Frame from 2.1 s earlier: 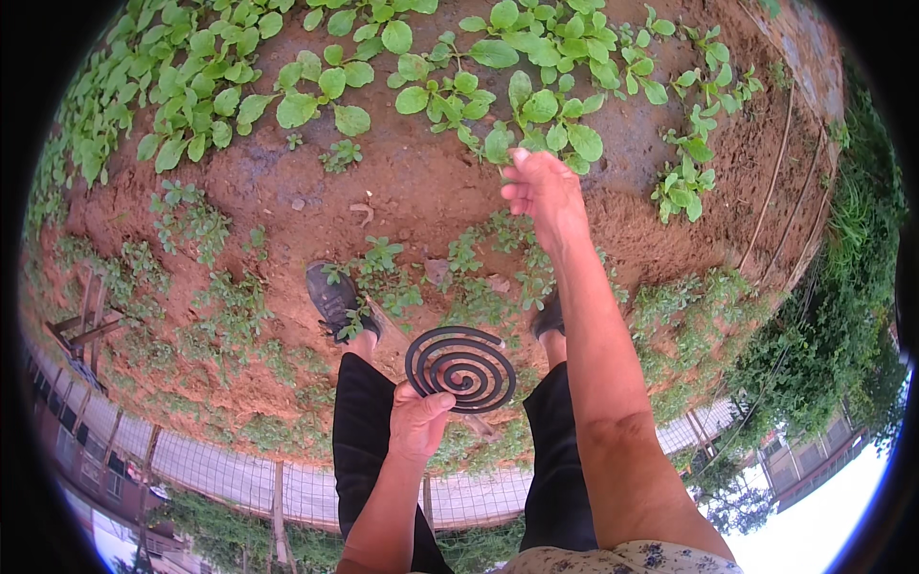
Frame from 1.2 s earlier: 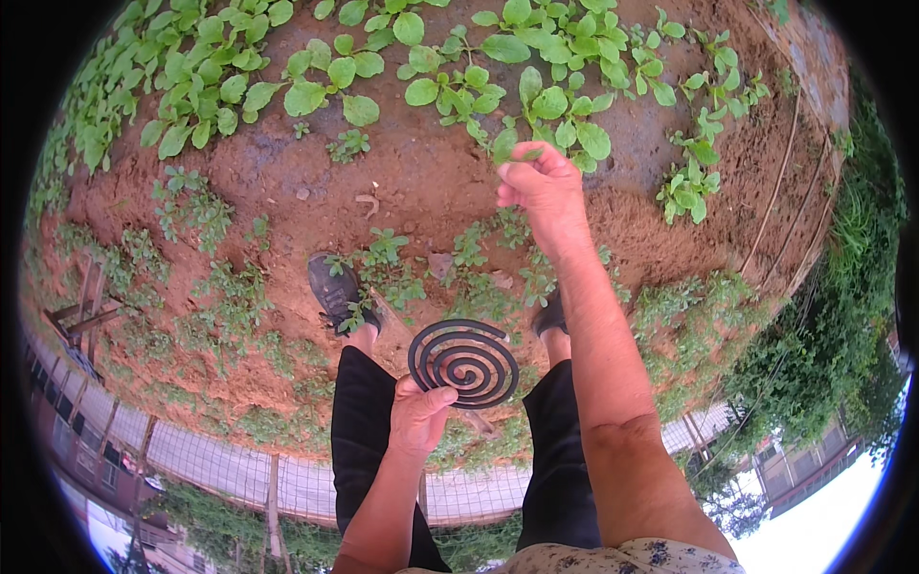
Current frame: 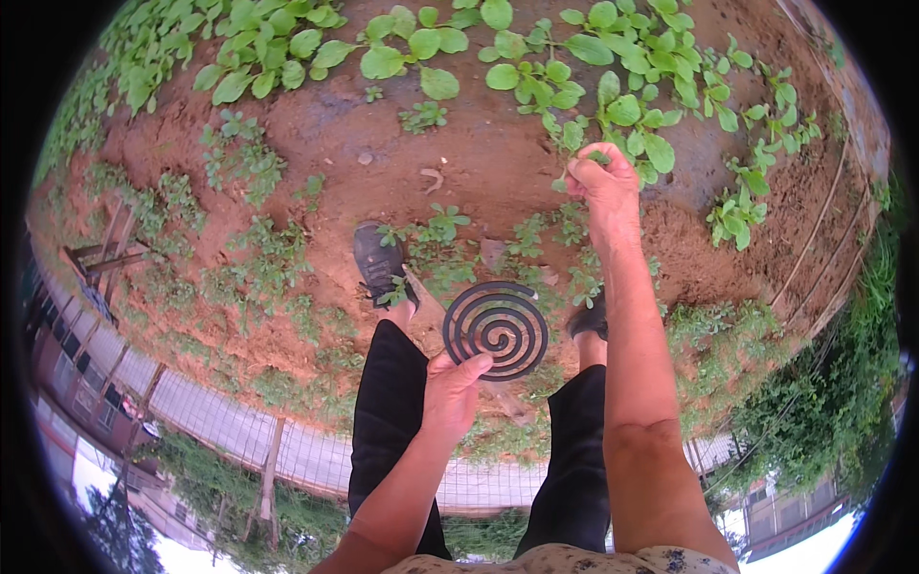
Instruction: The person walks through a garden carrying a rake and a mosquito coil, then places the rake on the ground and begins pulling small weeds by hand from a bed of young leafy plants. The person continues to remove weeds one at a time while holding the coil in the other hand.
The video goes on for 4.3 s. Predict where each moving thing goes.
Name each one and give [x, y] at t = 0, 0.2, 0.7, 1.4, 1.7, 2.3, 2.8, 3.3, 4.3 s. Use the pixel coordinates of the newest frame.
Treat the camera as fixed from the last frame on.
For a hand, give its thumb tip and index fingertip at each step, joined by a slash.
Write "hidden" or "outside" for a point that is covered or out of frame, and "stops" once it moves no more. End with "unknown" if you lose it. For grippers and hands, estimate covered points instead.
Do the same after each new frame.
black spiral mosquito coil: [495, 330] [491, 326] [485, 323] [482, 327] [490, 327] [495, 329] [476, 322] [482, 325] [488, 326]
small pale-leaved seedling: [583, 165] [568, 152] [415, 185] [376, 188] stops
tiny weed sprig: hidden hidden hidden hidden [548, 145] [550, 141] [519, 236] hidden hidden
left hand: [486, 360]/[484, 342] [483, 354]/[481, 339] [480, 350]/[475, 338] [477, 354]/[471, 339] [481, 354]/[476, 338] [485, 357]/[480, 336] [473, 348]/[466, 331] [476, 350]/[468, 330] [484, 353]/[476, 337]
right hand: [572, 158]/[580, 154] [557, 148]/[562, 141] [430, 194]/[430, 178] [565, 155]/[564, 138] [553, 141]/[555, 138] [561, 146]/[559, 139] [527, 243]/[534, 243] [653, 104]/[658, 97] [639, 98]/[643, 94]

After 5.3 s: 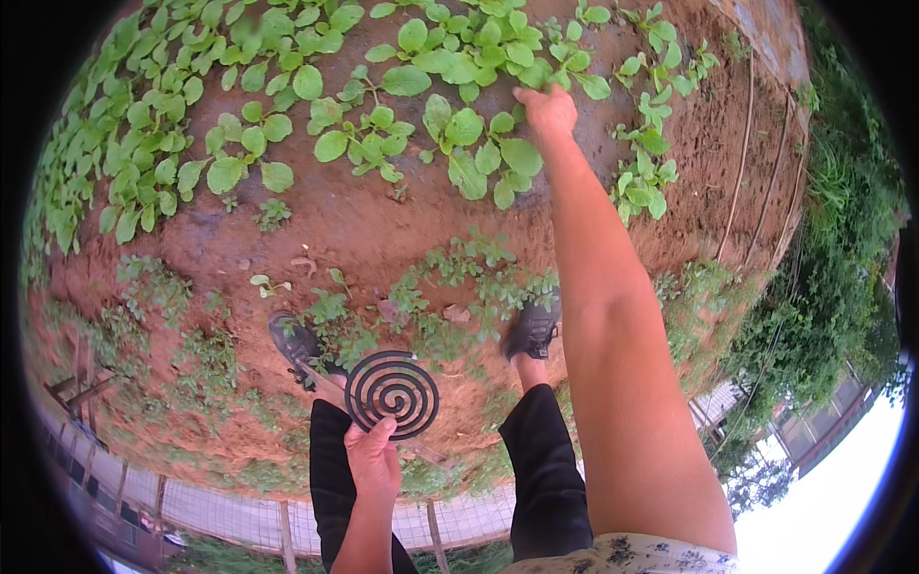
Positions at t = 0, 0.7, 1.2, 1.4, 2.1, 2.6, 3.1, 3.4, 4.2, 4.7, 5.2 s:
black spiral mosquito coil: [392, 395] [384, 397] [372, 402] [366, 404] [393, 356] [455, 386] [473, 404] [480, 398] [482, 392] [461, 380] [515, 415]
small hand rake: [326, 386] [315, 386] [301, 397] [296, 393] [319, 362] [396, 356] [429, 371] [437, 365] [415, 356] [400, 350] [430, 365]
bunch of thin green seedlings: [534, 89] [522, 205] [448, 331] [462, 384] [489, 350] [659, 204] [637, 169] [637, 171] [636, 176] [615, 278] [470, 247]
left hand: [389, 421]/[381, 405] [382, 423]/[369, 396] [370, 429]/[365, 412] [364, 431]/[362, 413] [394, 385]/[385, 373] [448, 410]/[443, 387] [467, 427]/[465, 405] [473, 420]/[470, 401] [478, 412]/[474, 390] [454, 407]/[450, 387] [506, 438]/[503, 420]
right hand: [521, 91]/[533, 94] [514, 209]/[514, 200] [439, 344]/[441, 336] [453, 391]/[458, 387] [481, 358]/[477, 350] [652, 206]/[647, 205] [631, 171]/[634, 168] [611, 172]/[624, 174] [633, 181]/[639, 172] [616, 274]/[612, 270] [474, 254]/[468, 246]

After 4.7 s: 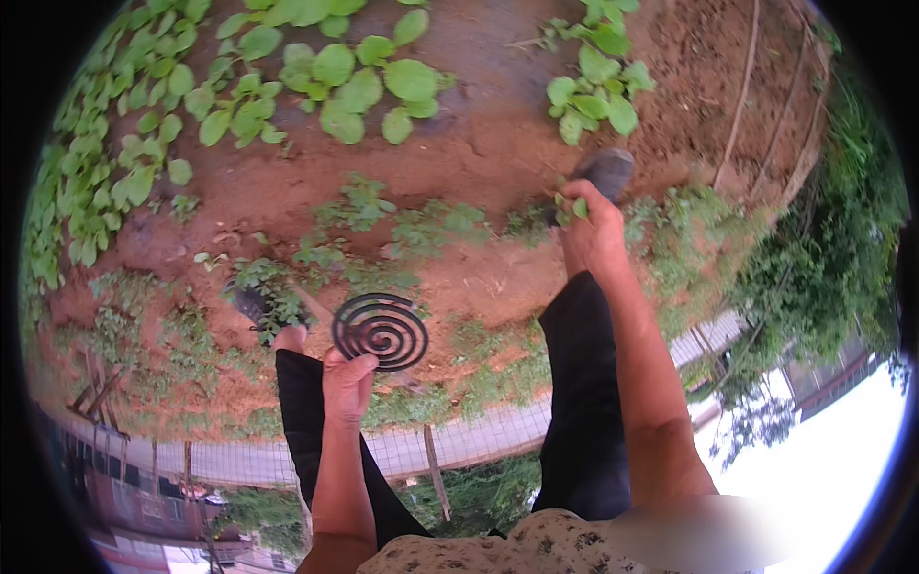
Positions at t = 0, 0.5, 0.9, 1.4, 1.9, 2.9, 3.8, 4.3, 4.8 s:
black spiral mosquito coil: [381, 331] [452, 363] [447, 369] [436, 362] stops
small hand rake: [314, 307] [351, 317] [378, 324] [410, 332] stops
bunch of thin green seedlings: [573, 205] [358, 193] [243, 219] stops
left hand: [375, 361]/[369, 340] [442, 387]/[440, 367] [438, 392]/[438, 370] [426, 386]/[427, 369] [427, 378]/[425, 364] [430, 379]/[426, 369] stops
right hand: [572, 201]/[567, 196] [363, 202]/[351, 196] [280, 254]/[263, 225] [541, 114]/[537, 103] [572, 107]/[568, 82] [514, 146]/[499, 124] [524, 146]/[521, 138] [560, 132]/[574, 129] [582, 118]/[580, 105]

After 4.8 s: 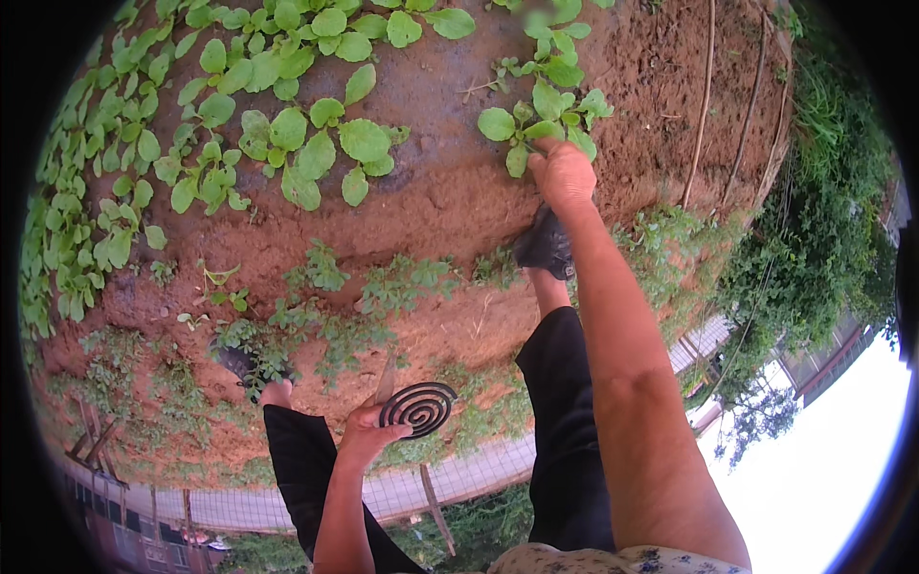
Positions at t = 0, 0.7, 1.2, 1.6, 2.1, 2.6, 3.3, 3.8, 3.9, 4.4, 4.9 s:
small hand rake: [388, 379] [388, 383] [386, 392] [393, 387] [401, 380] [398, 385] [406, 381] [407, 382] [407, 382] [409, 380] [399, 385]
small green weed: [534, 148] [542, 168] [395, 210] [246, 299] hidden hidden hidden hidden hidden hidden hidden
small round-leaved seedling: hidden hidden hidden hidden [512, 71] [499, 73] [485, 74] [229, 287] stops
left hand: [410, 432]/[403, 424] [409, 432]/[404, 424] [412, 436]/[409, 420] [420, 431]/[417, 411] [415, 430]/[414, 415] stops
right hand: [539, 155]/[537, 142] [549, 189]/[549, 189] [422, 228]/[422, 225] [273, 300]/[264, 289] [541, 85]/[537, 73] [497, 73]/[508, 71] [487, 73]/[491, 73] [356, 192]/[361, 173] [352, 200]/[359, 181] [371, 204]/[374, 183] [551, 87]/[555, 82]

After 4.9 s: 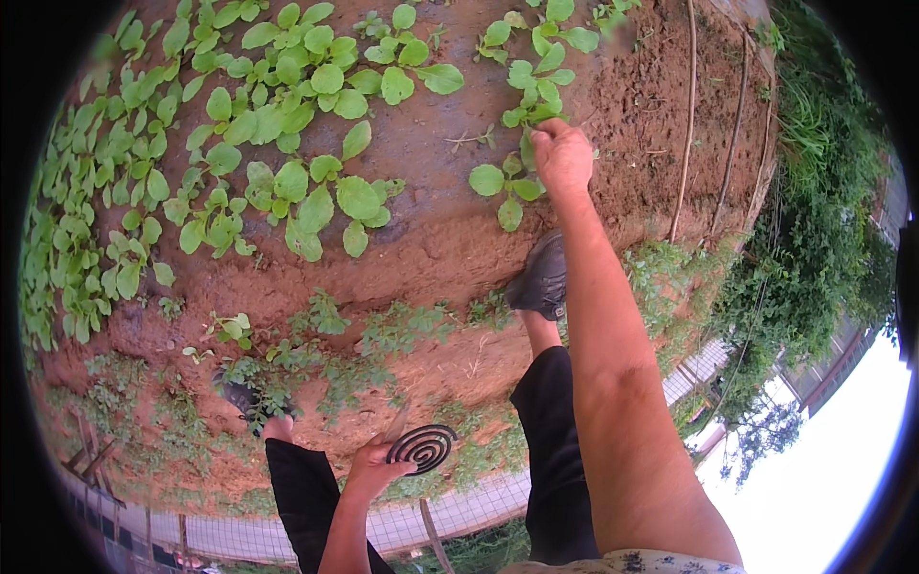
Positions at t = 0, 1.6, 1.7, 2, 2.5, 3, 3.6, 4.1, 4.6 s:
black spiral mosquito coil: [419, 451] [419, 450] [418, 451] [417, 451] [418, 447] [419, 447] [430, 444] stops
small hand rake: [398, 423] [397, 423] [396, 424] [397, 422] [395, 420] [395, 418] [414, 415] [428, 410] [420, 421]
broad-leaved green seedling: [533, 106] [533, 106] [533, 106] [522, 113] [513, 105] [505, 133] [446, 156] [263, 246] [180, 365]
left hand: [414, 469]/[412, 457] [413, 471]/[409, 462] [413, 472]/[409, 462] [412, 469]/[408, 461] [411, 468]/[407, 459] [413, 467]/[407, 460] [423, 465]/[421, 449] [431, 464]/[425, 447] [432, 461]/[427, 447]
right hand: [537, 135]/[540, 130] [531, 138]/[537, 121] [527, 136]/[533, 120] [514, 124]/[526, 124] [513, 128]/[519, 122] [530, 130]/[519, 134] [461, 154]/[454, 147] [350, 214]/[343, 206] [236, 309]/[238, 313]

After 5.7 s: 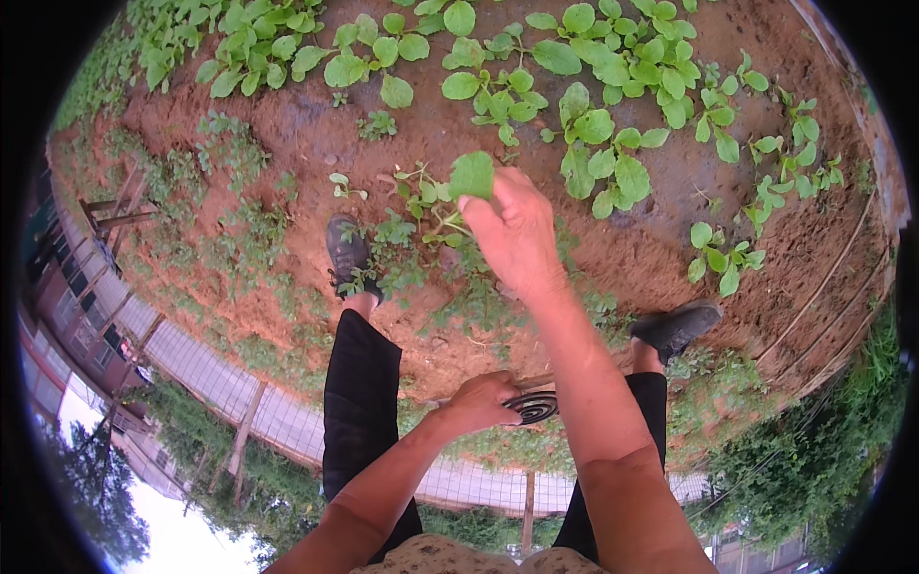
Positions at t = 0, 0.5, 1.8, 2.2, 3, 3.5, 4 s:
small hand rake: [534, 380] [548, 376] [551, 385] [544, 389] [544, 392] [544, 394] [524, 363]
broad-leaved green seedling: [468, 187] [525, 192] [495, 201] [426, 173] [354, 163] [330, 176] [330, 176]
right hand: [474, 195]/[474, 185] [524, 187]/[521, 188] [493, 193]/[490, 199] [433, 192]/[426, 182] [362, 207]/[352, 183] [505, 176]/[523, 182] [761, 196]/[765, 187]

